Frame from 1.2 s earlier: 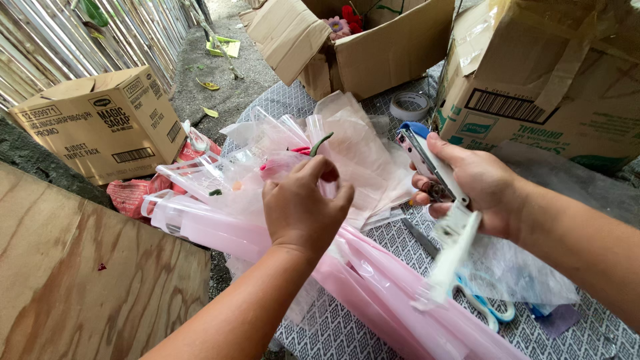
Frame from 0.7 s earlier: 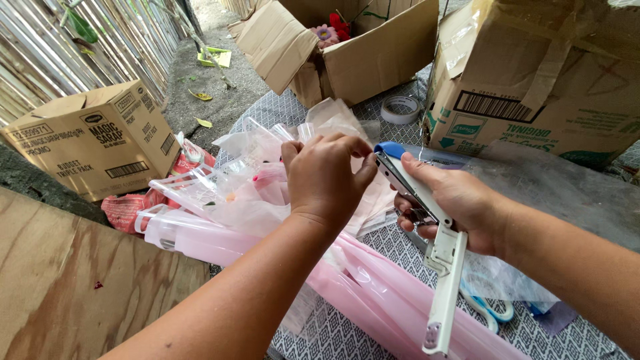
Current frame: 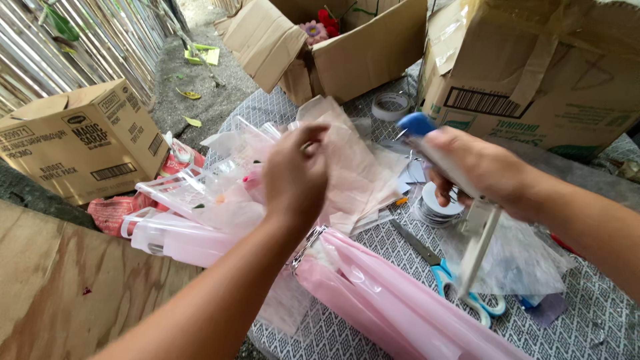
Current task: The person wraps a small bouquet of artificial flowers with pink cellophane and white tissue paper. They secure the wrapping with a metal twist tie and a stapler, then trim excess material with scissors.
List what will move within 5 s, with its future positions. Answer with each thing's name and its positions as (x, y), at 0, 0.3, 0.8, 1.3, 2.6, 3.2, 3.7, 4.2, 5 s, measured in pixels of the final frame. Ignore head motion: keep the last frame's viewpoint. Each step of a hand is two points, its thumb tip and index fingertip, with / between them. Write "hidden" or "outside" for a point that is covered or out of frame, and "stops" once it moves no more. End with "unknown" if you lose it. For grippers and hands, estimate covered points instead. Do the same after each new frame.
blue and white stapler: (462, 185) (351, 221) (320, 227) (325, 252) (417, 191) (446, 228) stops
sheer white tissue sheet: (250, 200) (250, 200) (264, 204) (260, 218) (264, 190) (236, 221) (155, 253) (222, 224) (248, 184)
bouquet in pink cellophane: (308, 248) (308, 248) (294, 248) (300, 265) (313, 257) stops
left hand: (318, 150)/(319, 130) (284, 266)/(287, 282) (301, 225)/(314, 248) (311, 243)/(321, 256) (304, 201)/(317, 202) (281, 215)/(300, 214) (214, 215)/(236, 232) (217, 165)/(227, 178) (287, 229)/(292, 207)
right hand: (430, 131)/(425, 159) (346, 233)/(346, 211) (318, 239)/(318, 217) (323, 264)/(318, 233) (402, 183)/(405, 179) (311, 258)/(305, 256) (280, 273)/(277, 285) (303, 248)/(309, 244) (312, 235)/(314, 229)

